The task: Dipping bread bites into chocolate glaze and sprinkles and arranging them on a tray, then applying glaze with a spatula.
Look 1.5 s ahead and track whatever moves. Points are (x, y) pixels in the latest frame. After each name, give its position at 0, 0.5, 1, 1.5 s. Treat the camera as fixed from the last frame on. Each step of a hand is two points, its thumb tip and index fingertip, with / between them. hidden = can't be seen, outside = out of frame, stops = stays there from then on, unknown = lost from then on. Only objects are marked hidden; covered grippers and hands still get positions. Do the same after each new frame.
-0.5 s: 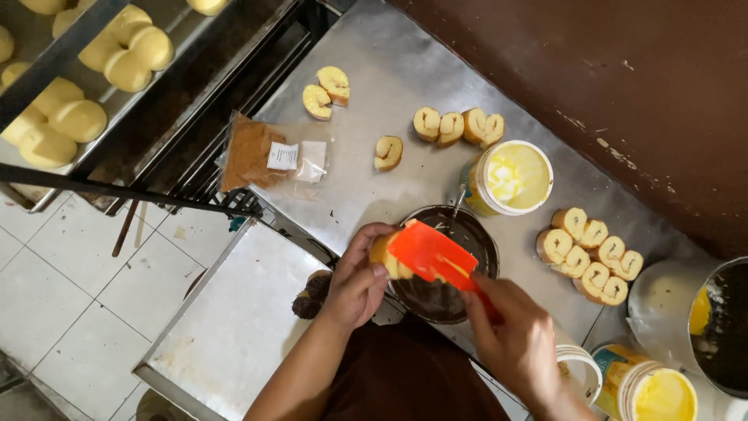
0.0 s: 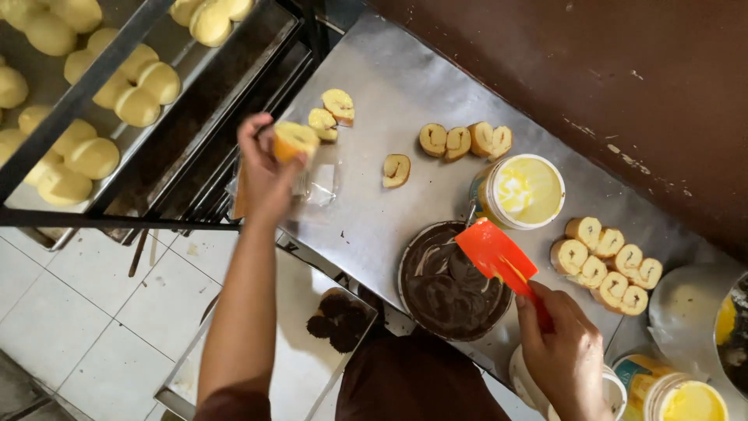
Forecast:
red spatula: (500, 260) (483, 263) (479, 265) (487, 202)
rolled bread slice: (294, 141) (288, 134) (313, 132) (309, 132)
left hand: (302, 161)/(267, 118) (293, 153)/(290, 110) (316, 149)/(314, 111) (316, 157)/(298, 108)
right hand: (525, 299)/(526, 287) (507, 302)/(511, 288) (502, 303)/(506, 289) (481, 250)/(500, 236)

